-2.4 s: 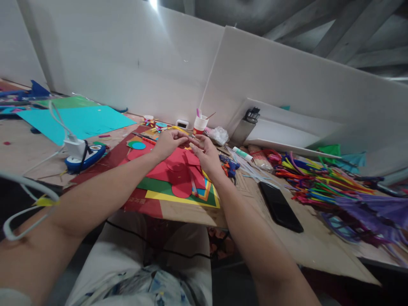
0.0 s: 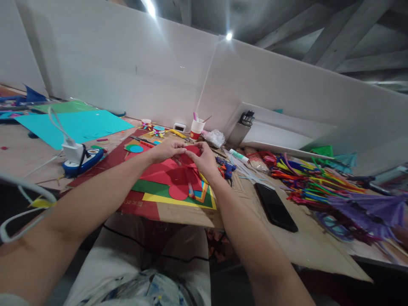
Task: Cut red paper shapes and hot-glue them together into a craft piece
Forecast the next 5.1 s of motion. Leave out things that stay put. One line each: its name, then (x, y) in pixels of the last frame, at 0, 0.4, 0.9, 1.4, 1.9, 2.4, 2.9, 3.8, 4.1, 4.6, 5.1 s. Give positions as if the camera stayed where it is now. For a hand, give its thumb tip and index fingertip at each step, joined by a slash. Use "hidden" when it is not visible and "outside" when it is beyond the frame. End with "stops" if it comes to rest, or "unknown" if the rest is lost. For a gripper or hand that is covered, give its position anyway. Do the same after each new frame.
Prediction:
red paper circle: (191, 153) (175, 139) (180, 140) (189, 148) (186, 144) (186, 144) (188, 145) (189, 145) (188, 145) (188, 146) (187, 150)
left hand: (191, 152)/(187, 154) (177, 137)/(175, 137) (181, 140)/(177, 139) (191, 144)/(184, 148) (185, 132)/(191, 144) (186, 134)/(190, 143) (190, 139)/(191, 143) (192, 143)/(190, 142) (193, 145)/(188, 144) (195, 145)/(190, 146) (192, 147)/(188, 148)
right hand: (188, 149)/(194, 146) (187, 154)/(185, 155) (183, 161)/(180, 164) (181, 156)/(189, 136) (182, 150)/(184, 137) (183, 150)/(184, 136) (184, 149)/(186, 137) (189, 147)/(188, 141) (191, 148)/(191, 145) (190, 149)/(189, 146) (189, 151)/(188, 147)

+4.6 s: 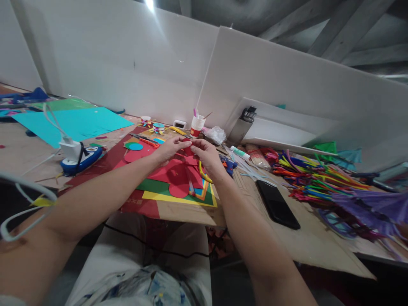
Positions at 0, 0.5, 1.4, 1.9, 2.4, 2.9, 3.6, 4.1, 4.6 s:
red paper circle: (188, 143) (186, 147) (181, 145) (180, 144) (180, 145) (178, 141) (178, 141) (182, 141) (179, 139)
blue hot glue gun: (228, 163) (228, 163) hidden hidden (237, 153) (229, 137) (211, 140) stops
left hand: (195, 142)/(189, 144) (192, 144)/(188, 145) (187, 136)/(183, 138) (186, 138)/(183, 139) (186, 139)/(183, 139) (184, 134)/(180, 136) stops
right hand: (190, 147)/(189, 143) (189, 149)/(188, 144) (209, 143)/(209, 144) unknown

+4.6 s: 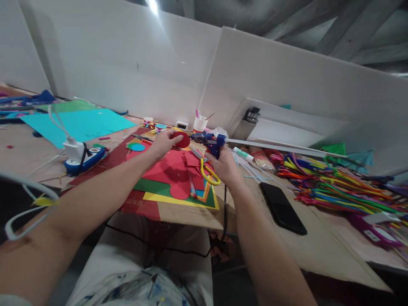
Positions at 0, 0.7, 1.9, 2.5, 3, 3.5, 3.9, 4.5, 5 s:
red paper circle: (181, 139) (182, 140) (186, 146) (195, 155) (194, 158) (195, 158) (197, 154) (199, 149) (198, 147)
blue hot glue gun: (213, 142) (214, 141) (228, 138) (217, 143) (216, 142) (219, 143) (220, 144) (220, 145) (215, 149)
left hand: (186, 136)/(184, 135) (186, 138)/(185, 137) (192, 137)/(188, 139) (201, 145)/(199, 148) (203, 148)/(201, 152) (204, 149)/(199, 151) (199, 145)/(198, 148) (198, 148)/(198, 148) (206, 156)/(202, 138)
right hand: (204, 151)/(206, 141) (204, 152)/(207, 140) (219, 140)/(221, 147) (200, 149)/(208, 149) (199, 148)/(208, 148) (200, 149)/(209, 148) (203, 148)/(211, 150) (208, 141)/(212, 149) (202, 147)/(206, 152)

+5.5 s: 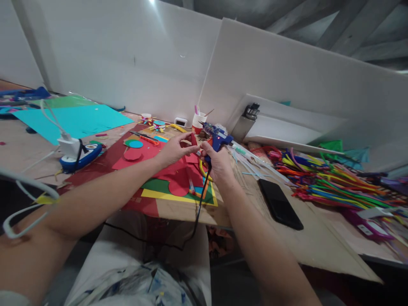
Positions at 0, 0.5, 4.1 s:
red paper circle: (194, 142) (198, 143) (187, 135)
left hand: (201, 147)/(198, 134) (201, 151)/(201, 136) (187, 147)/(190, 129)

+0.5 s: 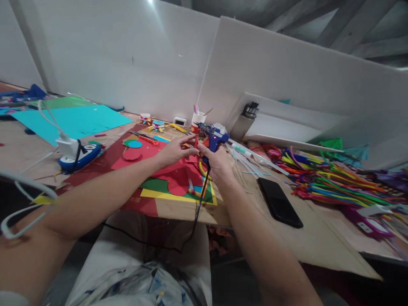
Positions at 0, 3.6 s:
red paper circle: (196, 143) (185, 135)
left hand: (200, 150)/(200, 136) (185, 146)/(189, 128)

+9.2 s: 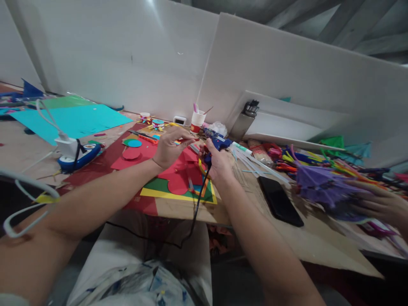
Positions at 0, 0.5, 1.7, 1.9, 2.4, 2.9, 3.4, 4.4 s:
red paper circle: (191, 143) (186, 136) (196, 142) (197, 143) (197, 142) (196, 141) (197, 143) (197, 145)
left hand: (197, 139)/(193, 141) (197, 140)/(192, 134) (199, 154)/(200, 132) (200, 155)/(202, 132) (201, 152)/(201, 132) (200, 151)/(201, 131) (200, 153)/(203, 133) (201, 149)/(203, 135)
right hand: (204, 136)/(207, 143) (201, 143)/(209, 142) stops

